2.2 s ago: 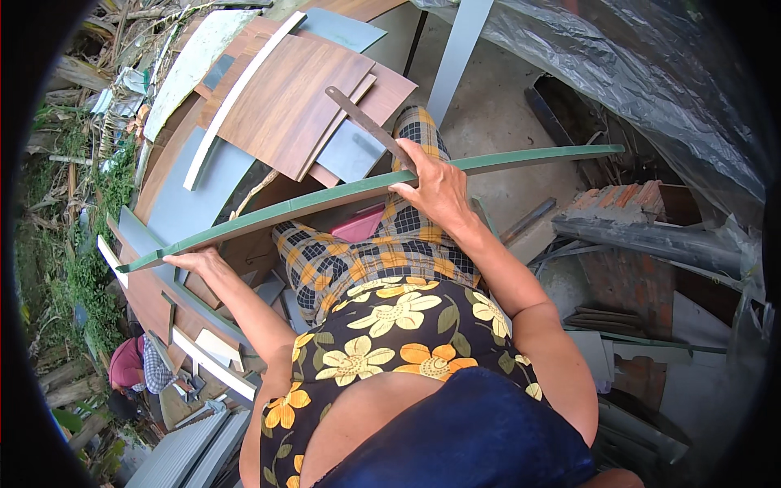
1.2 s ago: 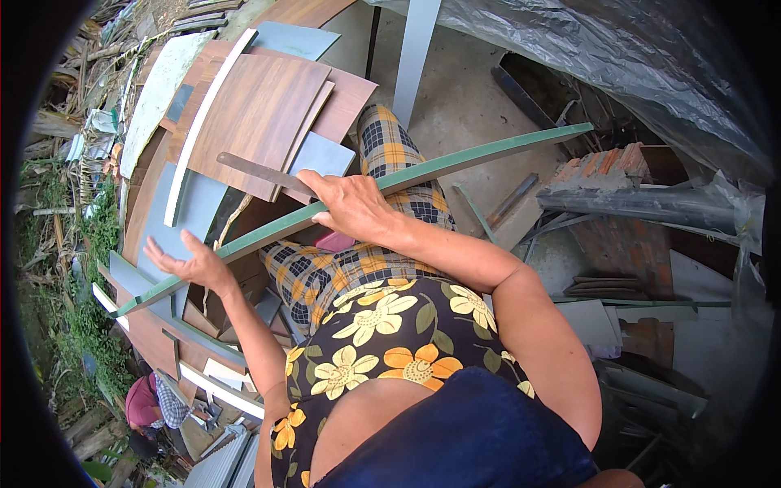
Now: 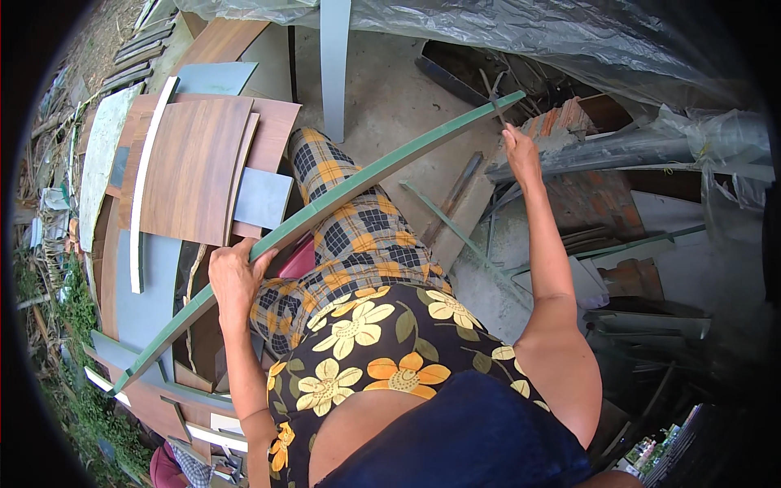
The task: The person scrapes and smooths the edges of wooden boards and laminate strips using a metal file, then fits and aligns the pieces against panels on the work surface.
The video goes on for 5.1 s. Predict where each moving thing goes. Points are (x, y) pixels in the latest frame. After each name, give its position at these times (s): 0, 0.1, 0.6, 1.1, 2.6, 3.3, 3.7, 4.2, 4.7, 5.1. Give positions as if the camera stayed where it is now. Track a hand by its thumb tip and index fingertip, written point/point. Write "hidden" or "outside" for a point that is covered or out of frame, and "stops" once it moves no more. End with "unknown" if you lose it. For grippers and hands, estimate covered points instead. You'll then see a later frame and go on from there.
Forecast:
flat metal file: (497, 107) (516, 106) (499, 107) (542, 104) (423, 133) (473, 126) (460, 131) (507, 144) (500, 159) (494, 154)
notched beige board with green edges: (342, 194) (341, 195) (339, 196) (330, 201) (328, 201) (307, 207) (300, 206) (333, 236) (336, 239) (325, 238)
left hand: (272, 253)/(253, 251) (273, 253)/(254, 251) (272, 254)/(254, 252) (269, 253)/(252, 250) (271, 250)/(253, 247) (268, 230)/(246, 233) (264, 217)/(238, 226) (305, 226)/(285, 230) (311, 236)/(295, 232) (302, 298)/(286, 247)
right hand: (504, 132)/(505, 125) (515, 124)/(518, 119) (515, 117)/(514, 113) (545, 125)/(537, 125) (439, 163)/(436, 137) (448, 144)/(448, 145) (435, 136)/(427, 143) (480, 153)/(477, 161) (476, 166)/(474, 175) (470, 164)/(469, 174)

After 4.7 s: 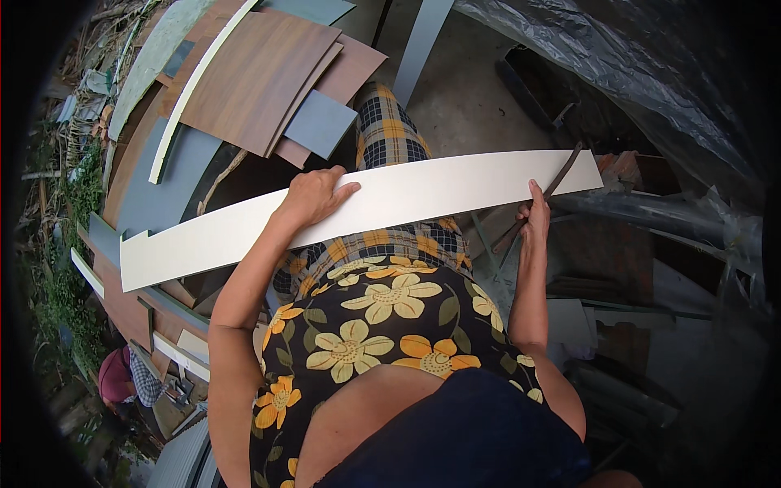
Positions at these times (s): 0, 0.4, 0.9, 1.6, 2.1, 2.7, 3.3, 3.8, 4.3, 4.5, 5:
flat metal file: (556, 182) (552, 175) (563, 152) (571, 152) (580, 153) (601, 157) (528, 135) (449, 137) (436, 141) (451, 143) (543, 133)
notched beige board with green edges: (378, 198) (369, 193) (381, 177) (394, 152) (399, 153) (399, 152) (383, 153) (380, 154) (392, 152) (393, 153) (400, 152)
left hand: (358, 185)/(340, 177) (325, 244)/(328, 188) (286, 210)/(311, 180) (309, 174)/(305, 158) stops
right hand: (533, 180)/(527, 188) (527, 176)/(522, 185) (539, 152)/(532, 162) (566, 167)/(559, 165) (572, 165)/(565, 165) (592, 162)/(587, 161) (527, 159)/(520, 160) (463, 168)/(456, 170) (450, 175)/(443, 178) (470, 173)/(461, 179) (558, 157)/(549, 155)

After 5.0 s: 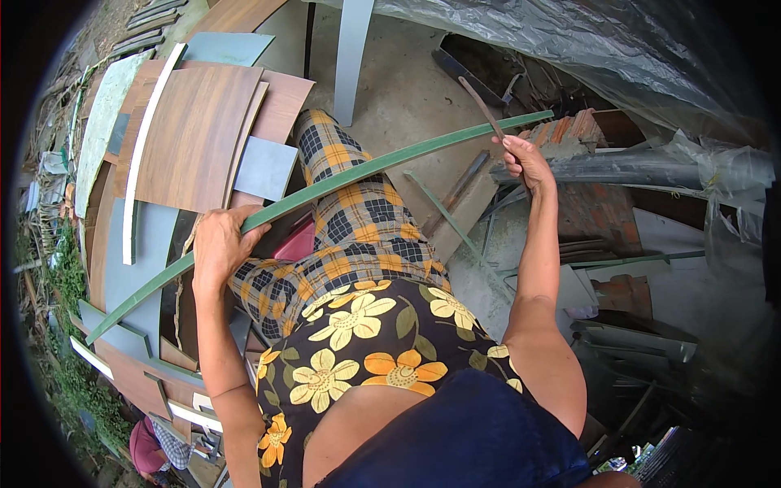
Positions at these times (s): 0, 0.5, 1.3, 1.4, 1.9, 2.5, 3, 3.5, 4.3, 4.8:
flat metal file: (489, 117) (553, 122) (523, 117) (498, 126) (418, 142) (338, 183) (460, 135) (384, 139) (439, 114) (443, 131)
notched beige board with green edges: (344, 178) (348, 178) (343, 180) (345, 179) (328, 185) (322, 188) (334, 182) (331, 189) (315, 203) (268, 206)
left hand: (263, 226)/(259, 212) (262, 225)/(258, 212) (263, 225)/(261, 211) (263, 225)/(261, 210) (265, 222)/(262, 211) (268, 223)/(265, 214) (264, 223)/(261, 209) (212, 264)/(200, 235) (243, 262)/(220, 266) (318, 184)/(308, 179)
right hand: (510, 138)/(500, 138) (553, 131)/(545, 131) (524, 138)/(517, 141) (500, 147)/(494, 151) (437, 176)/(431, 178) (373, 209)/(366, 209) (474, 161)/(467, 157) (400, 174)/(409, 147) (443, 143)/(451, 124) (443, 143)/(447, 125)

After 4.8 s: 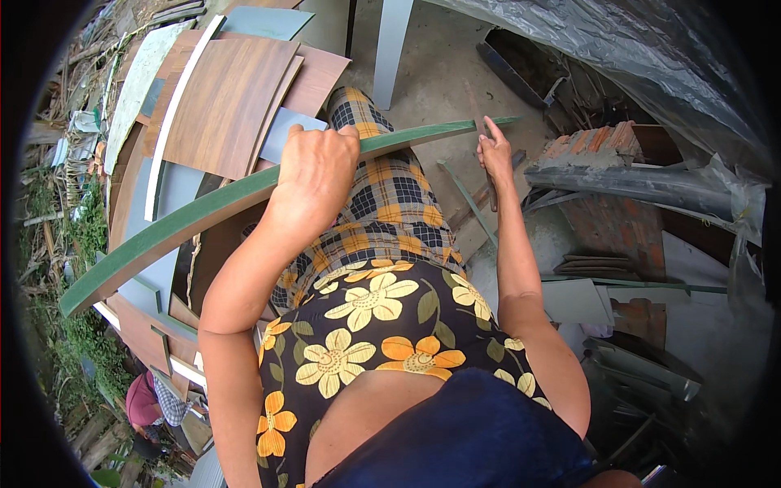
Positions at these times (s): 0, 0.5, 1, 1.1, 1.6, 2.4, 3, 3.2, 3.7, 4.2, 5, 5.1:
flat metal file: (480, 123) (429, 124) (431, 125) (392, 123) (378, 118) (411, 112) (420, 109) (470, 121) (468, 121) (407, 103) (437, 110) (462, 116)
notched beige board with green edges: (293, 174) (294, 165) (289, 163) (295, 156) (297, 156) (326, 147) (319, 153) (318, 152) (316, 152) (301, 161) (292, 163) (286, 164)
left hand: (345, 158)/(336, 152) (358, 146)/(362, 137) (234, 186)/(215, 177) (223, 186)/(203, 171) (225, 181)/(205, 175) (241, 185)/(221, 168) (241, 183)/(222, 175) (247, 183)/(228, 175) (246, 183)/(226, 173) (242, 191)/(225, 171) (105, 209)/(125, 213) (104, 207)/(125, 212)
right hand: (478, 135)/(485, 117) (434, 152)/(437, 126) (436, 160)/(440, 134) (406, 162)/(405, 129) (398, 157)/(392, 125) (429, 144)/(424, 116) (434, 136)/(431, 113) (467, 133)/(468, 116) (465, 133)/(467, 117) (418, 126)/(422, 107) (440, 124)/(443, 104) (458, 130)/(464, 109)

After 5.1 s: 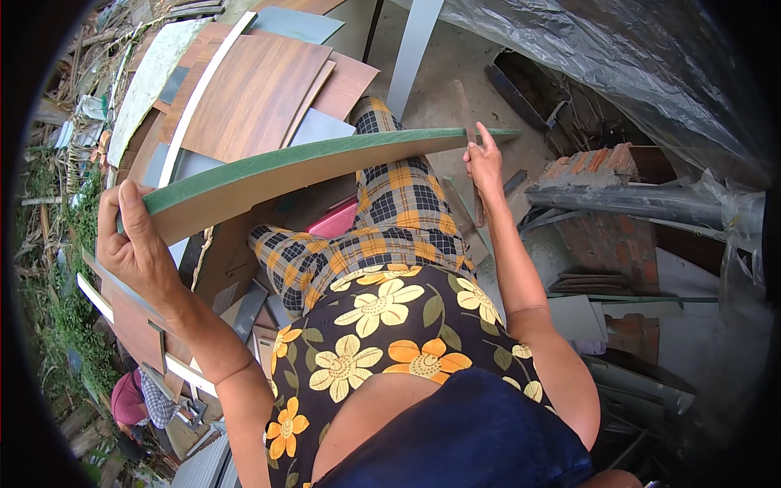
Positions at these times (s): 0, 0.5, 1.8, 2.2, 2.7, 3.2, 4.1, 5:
flat metal file: (471, 132) (379, 114) (488, 125) (449, 123) (397, 113) (594, 74) hidden hidden
notched beige board with green edges: (320, 161) (302, 161) (371, 152) (372, 159) (428, 147) outside (677, 150) (667, 153)
left hand: (123, 182)/(144, 193) (128, 165)/(147, 176) (120, 195)/(143, 214) (119, 219)/(147, 224) (112, 198)/(142, 201) unknown
right hand: (468, 145)/(473, 126) (398, 151)/(393, 119) (481, 141)/(499, 127) (448, 152)/(458, 125) (406, 156)/(417, 118) (559, 96)/(576, 114) (688, 161)/(681, 161) (666, 164)/(662, 167)

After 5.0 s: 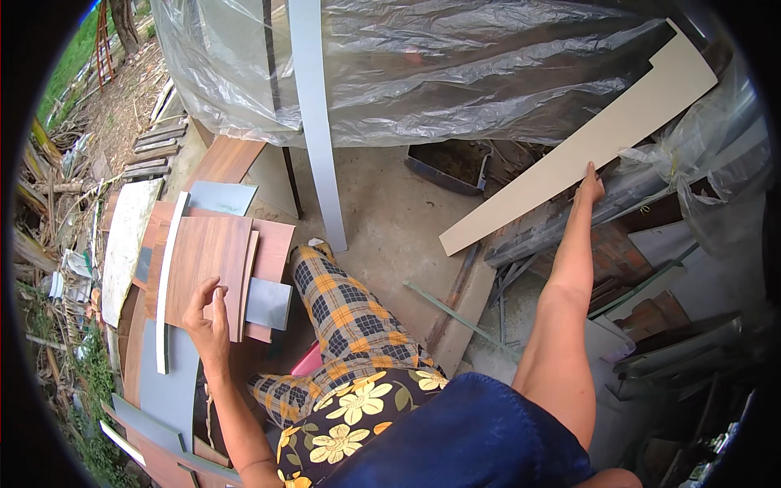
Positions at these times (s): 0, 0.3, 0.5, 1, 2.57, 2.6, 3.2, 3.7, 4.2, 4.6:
flat metal file: hidden hidden hidden (329, 44) (304, 169) (299, 179) (314, 278) (284, 241) (205, 328) (365, 240)
long thin grey board: (312, 91) (312, 91) (312, 91) (311, 68) (195, 116) (185, 143) (266, 304) (222, 330) (247, 307) (259, 308)
left hand: (215, 291)/(215, 279) (226, 292)/(226, 282) (302, 296)/(303, 288) (355, 302)/(354, 283) (205, 307)/(189, 278) (180, 322)/(160, 290) (125, 403)/(114, 379) (125, 402)/(121, 389) (125, 409)/(125, 387) (123, 427)/(120, 398)
right hand: (589, 162)/(589, 166) (577, 190)/(575, 189) (482, 158)/(473, 156) (329, 67)/(339, 63) (317, 175)/(314, 164) (316, 185)/(313, 173) (334, 263)/(325, 250) (319, 282)/(305, 257) (283, 335)/(237, 322) (387, 259)/(369, 242)

